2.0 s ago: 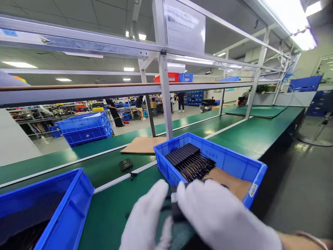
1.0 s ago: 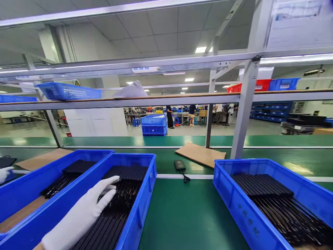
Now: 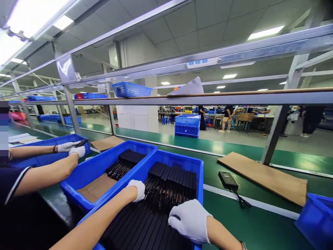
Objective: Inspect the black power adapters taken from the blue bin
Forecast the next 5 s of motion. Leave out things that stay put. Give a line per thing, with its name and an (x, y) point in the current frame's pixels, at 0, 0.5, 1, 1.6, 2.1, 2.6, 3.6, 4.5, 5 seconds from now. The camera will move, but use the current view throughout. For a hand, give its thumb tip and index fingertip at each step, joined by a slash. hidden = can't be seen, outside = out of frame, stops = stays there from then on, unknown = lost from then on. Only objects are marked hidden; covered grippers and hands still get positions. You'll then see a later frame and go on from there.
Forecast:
black power adapter with cable: hidden hidden hidden hidden hidden hidden (181, 179) (176, 169) (173, 175)
left hand: (145, 196)/(141, 192) (145, 201)/(140, 197) (142, 201)/(135, 200) (141, 202)/(134, 201) (140, 199)/(134, 197) unknown
right hand: (172, 217)/(174, 221) (172, 216)/(174, 219) (173, 215)/(174, 218) (173, 214)/(173, 218) (173, 214)/(174, 219) (173, 213)/(173, 218) (187, 168)/(172, 185) (178, 175)/(176, 183) (174, 188)/(173, 180)

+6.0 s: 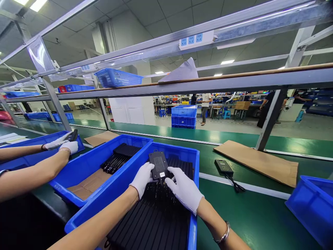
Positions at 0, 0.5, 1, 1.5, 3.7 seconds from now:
right hand: (168, 180)/(168, 169) (165, 183)/(171, 193) (166, 185)/(174, 196) (166, 185)/(171, 196) (160, 199)/(172, 202)

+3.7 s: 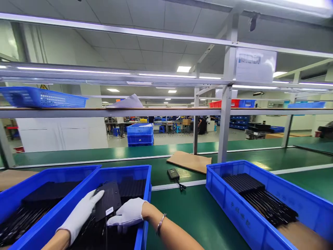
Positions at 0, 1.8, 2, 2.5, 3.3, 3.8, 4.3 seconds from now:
black power adapter with cable: (108, 200) (113, 197) (114, 196) stops
left hand: (103, 190)/(103, 189) (96, 186)/(107, 181) (92, 185)/(105, 180) (89, 183)/(106, 179) (91, 182)/(108, 182) stops
right hand: (109, 230)/(124, 227) (114, 222)/(126, 233) (114, 219)/(127, 231) (114, 217)/(122, 237) stops

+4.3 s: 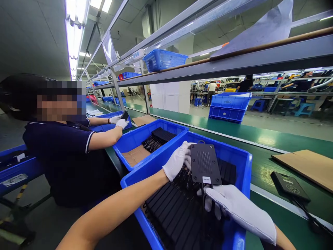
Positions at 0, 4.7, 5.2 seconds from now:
left hand: (187, 141)/(199, 147) (178, 166)/(175, 162) (170, 182)/(165, 180)

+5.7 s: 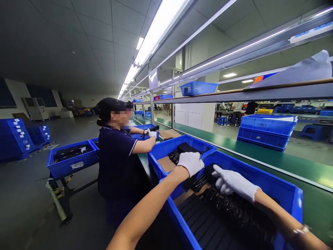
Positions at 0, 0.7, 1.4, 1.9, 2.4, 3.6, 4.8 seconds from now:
black power adapter with cable: (191, 177) (213, 148) (210, 149) (210, 152) stops
left hand: (201, 161)/(197, 160) (219, 163)/(221, 159) (205, 150)/(207, 148) (201, 146)/(204, 145) unknown
right hand: (211, 161)/(210, 171) (237, 151)/(217, 148) (213, 160)/(217, 152) (208, 166)/(206, 175) (206, 169)/(208, 183) stops

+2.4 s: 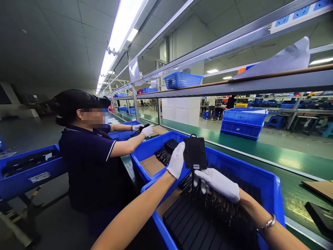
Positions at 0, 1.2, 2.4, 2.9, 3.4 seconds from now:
right hand: (194, 171)/(196, 185) (195, 170)/(196, 188) (195, 169)/(195, 187) (196, 169)/(192, 181) (198, 165)/(197, 177)

